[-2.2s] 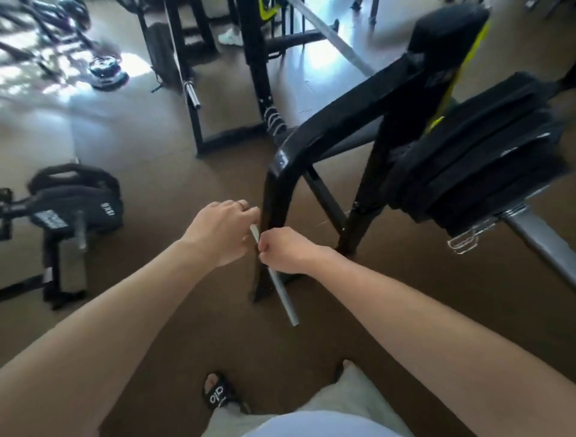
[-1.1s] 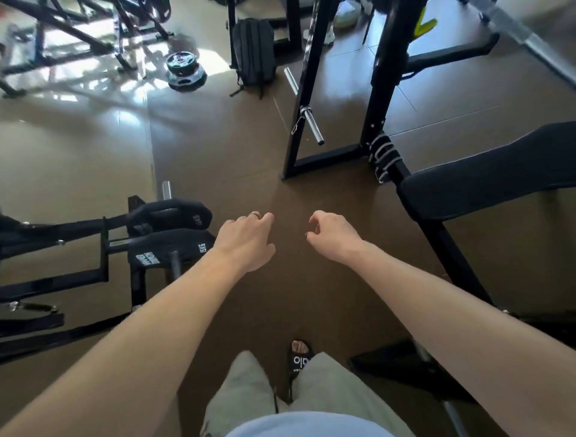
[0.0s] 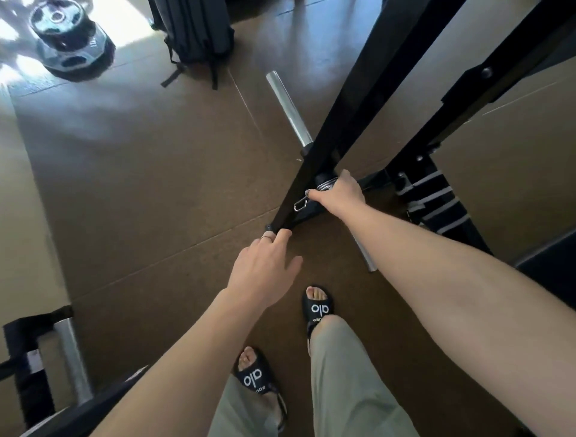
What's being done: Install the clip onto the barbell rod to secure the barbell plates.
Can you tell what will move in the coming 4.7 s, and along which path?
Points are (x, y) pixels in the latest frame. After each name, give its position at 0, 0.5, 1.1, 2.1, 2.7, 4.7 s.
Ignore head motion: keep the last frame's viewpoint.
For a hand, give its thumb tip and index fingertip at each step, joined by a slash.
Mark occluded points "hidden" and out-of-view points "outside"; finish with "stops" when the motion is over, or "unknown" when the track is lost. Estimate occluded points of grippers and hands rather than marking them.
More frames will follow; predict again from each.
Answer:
metal spring barbell clip: (318, 190) (374, 280) (331, 218) outside outside outside
left hand: (301, 250)/(292, 224) (314, 223)/(306, 199) (335, 279)/(318, 173) outside outside outside
right hand: (307, 190)/(339, 174) (367, 278)/(387, 266) (303, 219)/(331, 195) outside outside outside

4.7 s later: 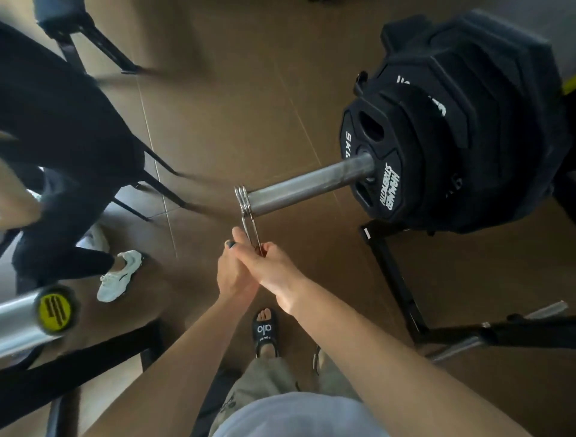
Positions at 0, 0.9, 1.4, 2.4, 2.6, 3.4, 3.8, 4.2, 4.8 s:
metal spring barbell clip: (247, 214) (293, 198) (362, 177) (365, 175) (364, 177) (379, 192) (379, 195) (374, 189) (372, 189)
left hand: (244, 239)/(253, 245) (301, 225)/(307, 237) (361, 207)/(365, 215) (362, 195)/(372, 210) (365, 201)/(353, 196) (391, 152)/(397, 175) (391, 152)/(398, 174) (404, 206)/(375, 191) (397, 225)/(376, 211)
right hand: (228, 244)/(245, 256) (286, 215)/(285, 228) (349, 229)/(348, 250) (409, 205)/(391, 217) (413, 199)/(389, 212) (406, 178)/(398, 189) (398, 186)/(400, 192) (405, 189)/(399, 194) (414, 184)/(405, 196)

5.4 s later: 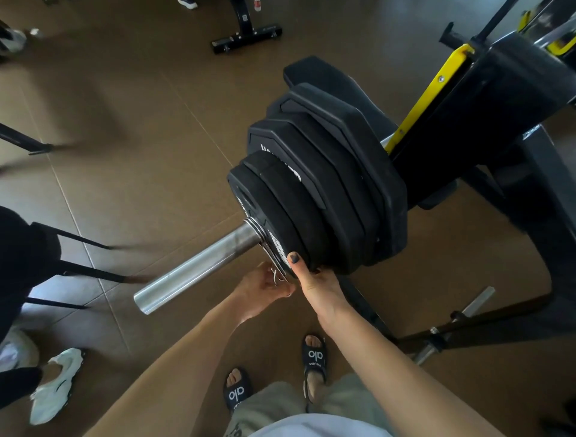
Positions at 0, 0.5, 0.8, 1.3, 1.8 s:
left hand: (295, 291)/(285, 279) (275, 277)/(265, 264) (258, 232)/(237, 216) (268, 239)/(249, 237) (268, 240)/(260, 231)
right hand: (292, 254)/(305, 248) (279, 264)/(291, 263) (253, 276)/(271, 272) (259, 292)/(276, 267) (253, 290)/(260, 277)

